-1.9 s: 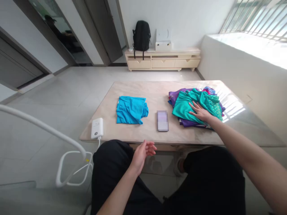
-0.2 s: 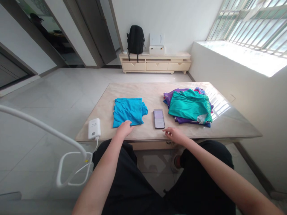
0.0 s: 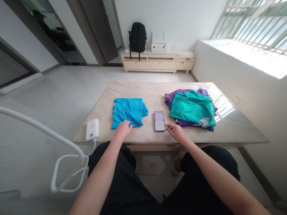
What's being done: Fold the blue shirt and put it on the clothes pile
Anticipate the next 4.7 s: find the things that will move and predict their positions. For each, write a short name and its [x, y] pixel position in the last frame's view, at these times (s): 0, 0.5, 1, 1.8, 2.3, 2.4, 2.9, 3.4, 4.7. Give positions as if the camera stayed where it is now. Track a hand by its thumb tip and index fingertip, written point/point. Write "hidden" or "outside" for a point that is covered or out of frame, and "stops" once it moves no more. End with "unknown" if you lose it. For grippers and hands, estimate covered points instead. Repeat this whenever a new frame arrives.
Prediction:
right hand: [167, 127]/[164, 126] [162, 130]/[166, 118] [163, 127]/[166, 118] [163, 129]/[165, 119] [167, 129]/[166, 119] [167, 128]/[166, 119] [167, 128]/[166, 120] [166, 128]/[166, 120] [163, 129]/[165, 120]

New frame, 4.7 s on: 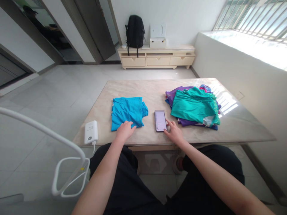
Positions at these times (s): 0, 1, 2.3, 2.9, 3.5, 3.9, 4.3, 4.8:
left hand: [135, 126]/[133, 124] [135, 126]/[133, 124] [135, 127]/[133, 124] [135, 126]/[133, 124] [135, 126]/[133, 124] [135, 126]/[133, 124] [129, 126]/[132, 123] [132, 122]/[133, 121]
right hand: [165, 129]/[166, 120] [165, 129]/[166, 120] [159, 130]/[166, 118] [163, 128]/[166, 119] [164, 129]/[162, 125] [164, 128]/[163, 123] [166, 127]/[165, 122] [163, 128]/[161, 124]

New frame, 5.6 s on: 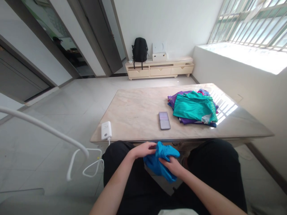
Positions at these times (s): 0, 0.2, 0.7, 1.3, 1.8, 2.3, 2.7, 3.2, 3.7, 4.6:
blue shirt: [161, 160] [164, 165] [160, 163] [171, 162] [182, 167] [186, 168] [194, 166] [218, 153] [189, 153] [187, 158]
left hand: [159, 151]/[160, 151] [161, 150]/[160, 149] [161, 149]/[158, 146] [175, 156]/[176, 153] [174, 159]/[174, 161] [180, 173]/[177, 167] [166, 177]/[166, 175] [153, 155]/[155, 156] [129, 148]/[131, 146] [126, 150]/[130, 145]
right hand: [159, 159]/[158, 154] [161, 160]/[159, 158] [164, 159]/[168, 164] [174, 156]/[172, 157] [194, 150]/[185, 140] [190, 156]/[186, 153] [229, 138]/[228, 133] outside unknown

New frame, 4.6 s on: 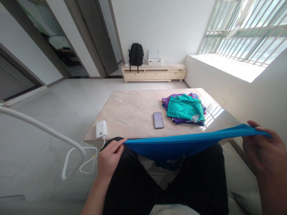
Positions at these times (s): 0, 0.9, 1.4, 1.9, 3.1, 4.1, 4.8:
blue shirt: [177, 147] [180, 163] [167, 165] [168, 163] [178, 152] [174, 151] [176, 152]
left hand: [123, 145]/[127, 140] [148, 139]/[143, 136] [170, 149]/[167, 138] [171, 149]/[169, 137] [154, 154]/[156, 152] [146, 145]/[151, 142] [148, 151]/[150, 143]
right hand: [248, 132]/[259, 131] [213, 144]/[212, 140] [174, 148]/[174, 146] [172, 151]/[170, 139] [196, 135]/[200, 133] [202, 135]/[205, 132] [209, 140]/[212, 136]

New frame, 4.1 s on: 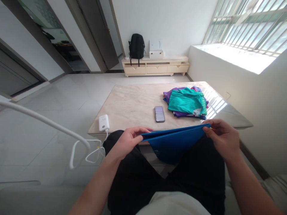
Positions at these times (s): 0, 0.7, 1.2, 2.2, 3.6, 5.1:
blue shirt: [174, 142] [176, 143] [163, 136] [145, 102] [142, 109] [137, 97]
left hand: [146, 137]/[151, 134] [148, 142]/[151, 135] [140, 113]/[143, 111] [132, 117]/[135, 116] [136, 124]/[137, 122] [124, 110]/[130, 110]
right hand: [203, 127]/[206, 125] [209, 132]/[213, 128] [189, 122]/[190, 121] [169, 102]/[170, 102] [150, 119]/[149, 120] [148, 106]/[147, 107]

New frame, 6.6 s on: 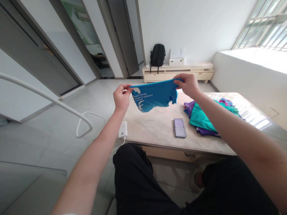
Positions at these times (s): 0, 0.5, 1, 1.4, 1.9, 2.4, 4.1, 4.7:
blue shirt: [154, 96] [156, 125] [155, 128] [155, 123] [155, 123] [156, 123] hidden hidden
left hand: [132, 88]/[131, 87] [141, 139]/[143, 140] [138, 134]/[139, 134] [147, 121]/[146, 116] [144, 132]/[144, 125] [143, 128]/[144, 127] [189, 137]/[191, 136] [170, 137]/[172, 140]
right hand: [174, 83]/[172, 82] [169, 136]/[167, 137] [170, 133]/[168, 133] [160, 115]/[159, 112] [154, 132]/[155, 122] [147, 133]/[147, 124] unknown

